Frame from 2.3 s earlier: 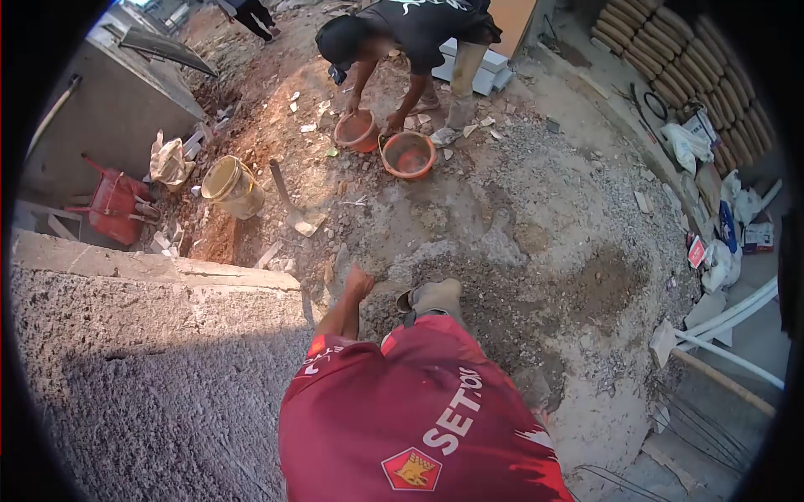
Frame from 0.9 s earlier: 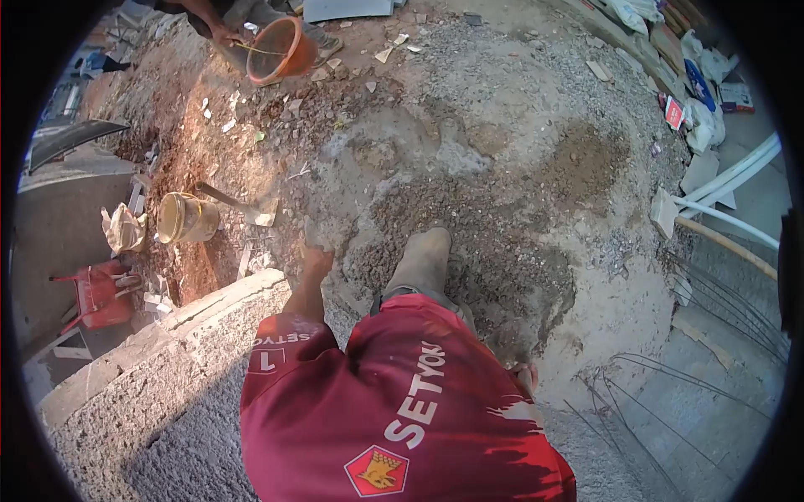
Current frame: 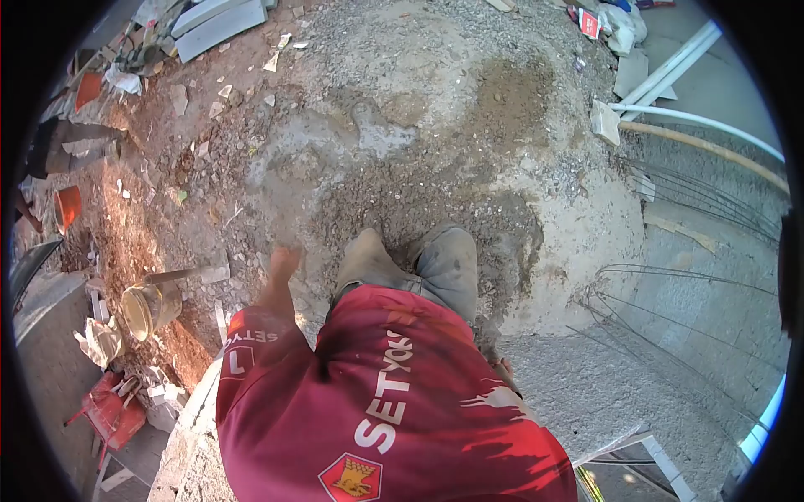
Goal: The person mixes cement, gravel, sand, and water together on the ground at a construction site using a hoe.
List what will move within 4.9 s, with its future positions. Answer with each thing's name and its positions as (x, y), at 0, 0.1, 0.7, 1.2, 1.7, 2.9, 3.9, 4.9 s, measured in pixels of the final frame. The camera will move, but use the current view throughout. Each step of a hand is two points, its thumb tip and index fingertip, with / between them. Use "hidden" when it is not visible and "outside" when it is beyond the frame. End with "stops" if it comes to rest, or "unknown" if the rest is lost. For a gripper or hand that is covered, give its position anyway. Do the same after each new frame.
long-handled hoe: (495, 356) (486, 345) (544, 288) (595, 226) (562, 231) (555, 309) (526, 119) (454, 143)
left hand: (302, 255)/(294, 253) (306, 258)/(300, 260) (362, 218)/(349, 216) (421, 330)/(421, 335) (380, 334)/(370, 332) (349, 354)/(350, 351) (512, 192)/(500, 189) (457, 219)/(450, 219)
right hand: (504, 356)/(502, 360) (497, 362)/(493, 366) (570, 289)/(563, 294) (601, 210)/(598, 213) (578, 222)/(577, 227) (563, 299)/(560, 302) (524, 99)/(524, 103) (446, 138)/(448, 141)

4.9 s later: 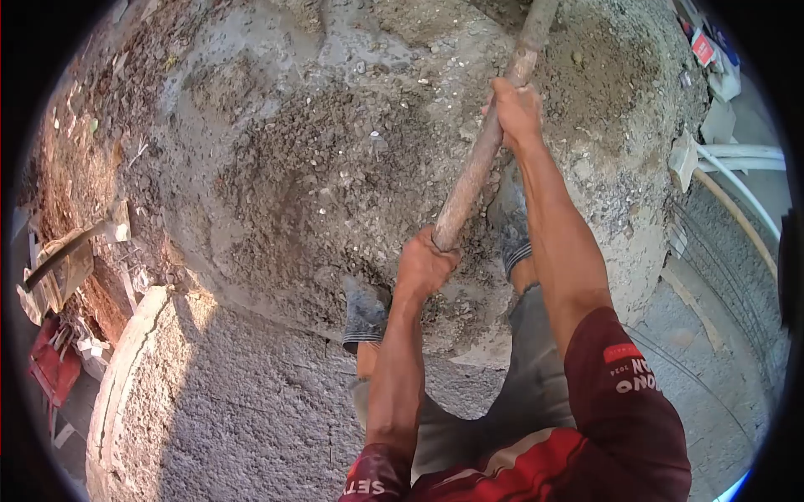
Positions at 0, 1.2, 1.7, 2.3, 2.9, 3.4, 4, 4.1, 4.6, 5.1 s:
long-handled hoe: (506, 100) (528, 181) (421, 297) (640, 168) (587, 220) (591, 173) (636, 221) (624, 224) (529, 237) (589, 211)
left hand: (461, 252)/(446, 242) (459, 294)/(442, 282) (389, 454)/(373, 455) (578, 232)/(566, 216) (491, 321)/(476, 313) (549, 144)/(554, 142) (588, 251)/(582, 237) (581, 259)/(573, 246) (452, 360)/(434, 346) (510, 312)/(498, 304)
right hand: (493, 83)/(494, 91) (520, 159)/(515, 166) (397, 331)/(397, 333) (639, 146)/(634, 150) (585, 225)/(582, 225) (587, 159)/(575, 159) (642, 203)/(637, 207) (622, 209)/(617, 213) (513, 235)/(511, 240) (580, 204)/(576, 209)

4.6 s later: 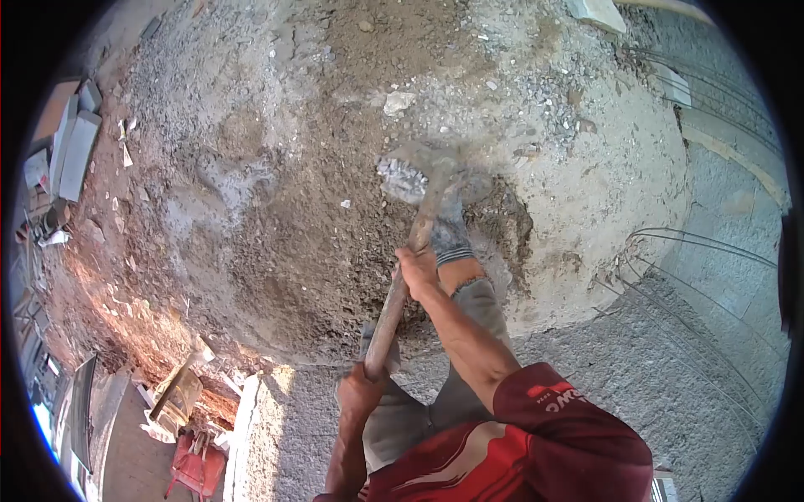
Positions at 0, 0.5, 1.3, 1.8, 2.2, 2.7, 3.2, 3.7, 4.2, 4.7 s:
long-handled hoe: (418, 238) (450, 178) (368, 322) (339, 276) (358, 338) (251, 270) (319, 354) (248, 354) (297, 388) (272, 358)
left hand: (379, 377)/(365, 369) (411, 323)/(399, 321) (381, 444)/(370, 444) (365, 374)/(358, 370) (393, 441)/(386, 443) (324, 339)/(325, 338) (380, 432)/(380, 430) (322, 387)/(324, 382) (379, 447)/(386, 439) (325, 379)/(328, 375)
right hand: (397, 249)/(402, 252) (434, 181)/(438, 186) (358, 354)/(364, 348) (331, 270)/(337, 273) (356, 357)/(362, 356) (240, 261)/(249, 256) (327, 365)/(332, 362) (249, 358)/(251, 347) (310, 400)/(312, 393) (274, 355)/(273, 341)

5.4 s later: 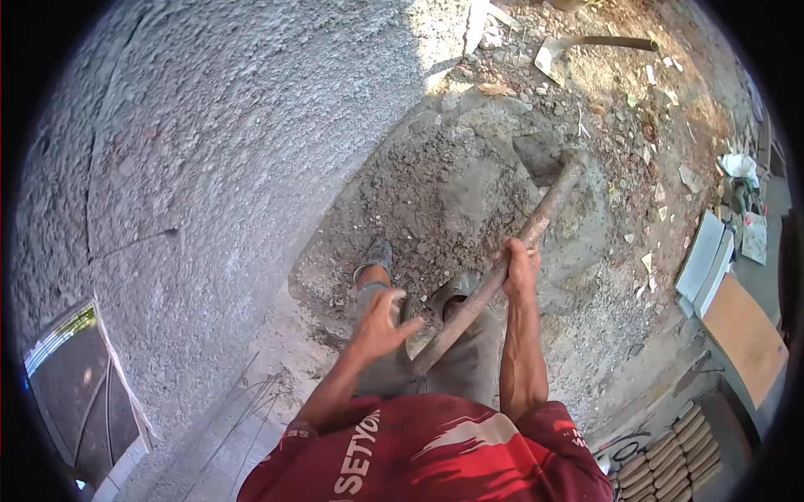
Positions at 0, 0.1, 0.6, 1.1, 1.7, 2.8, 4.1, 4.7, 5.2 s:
long-handled hoe: (521, 245) (565, 260) (567, 415) (539, 424) (522, 343) (454, 410) (408, 464) (476, 498) (513, 484)
left hand: (415, 320)/(399, 292) (333, 254)/(293, 232) (87, 291)/(74, 317) (76, 296)/(74, 301) (82, 295)/(77, 299) (81, 280)/(77, 280) (92, 280)/(79, 283) (288, 353)/(294, 338) (416, 425)/(409, 407)
right hand: (512, 238)/(514, 242) (560, 246)/(559, 245) (557, 414)/(559, 405) (515, 427)/(532, 420) (557, 312)/(548, 315) (464, 387)/(466, 386) (413, 478)/(408, 479) (475, 479)/(468, 478) (527, 475)/(523, 475)

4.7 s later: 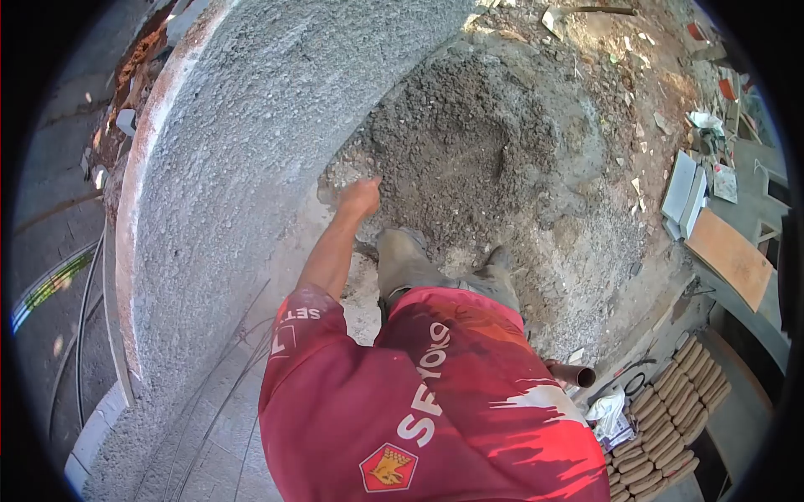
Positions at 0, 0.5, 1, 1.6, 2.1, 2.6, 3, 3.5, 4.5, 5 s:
long-handled hoe: (568, 373) (590, 358) (596, 308) (592, 282) (571, 180) (437, 212) (458, 218) (430, 196) (445, 220) (467, 234)
left hand: (371, 190)/(377, 175) (505, 279)/(493, 263) (439, 304)/(430, 305) (575, 347)/(558, 335) (511, 250)/(499, 238) (416, 280)/(408, 279) (430, 308)/(422, 305) (400, 258)/(395, 254) (433, 298)/(426, 299) (439, 321)/(431, 320)
right hand: (561, 351)/(555, 351) (601, 343)/(598, 345) (589, 310)/(592, 307) (598, 263)/(595, 260) (569, 167)/(569, 167) (431, 207)/(436, 209) (433, 238)/(442, 232) (426, 188)/(429, 192) (436, 223)/(445, 223) (446, 248)/(454, 244)

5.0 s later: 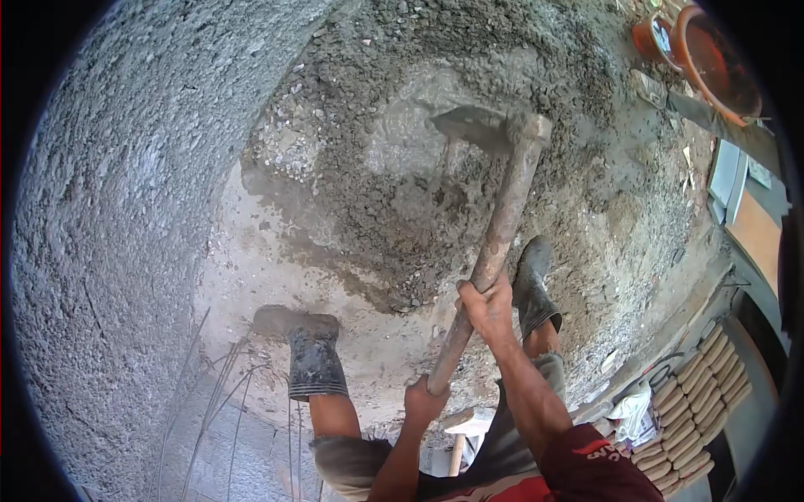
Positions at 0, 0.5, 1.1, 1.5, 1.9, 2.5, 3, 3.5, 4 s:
long-handled hoe: (499, 238) (390, 162) (443, 228) (353, 153) (380, 217) (332, 157) (364, 221) (404, 132) (339, 219)
left hand: (449, 385)/(435, 380) (379, 299)/(370, 294) (441, 378)/(429, 370) (367, 275)/(362, 271) (421, 362)/(414, 358) (352, 294)/(347, 291) (442, 364)/(439, 362) (390, 284)/(383, 275) (396, 348)/(391, 347)
right hand: (461, 278)/(476, 264) (384, 155)/(396, 157) (405, 269)/(428, 255) (348, 131)/(363, 132) (370, 227)/(394, 215) (320, 147)/(334, 149) (360, 240)/(381, 224) (386, 124)/(397, 130) (332, 226)/(351, 216)

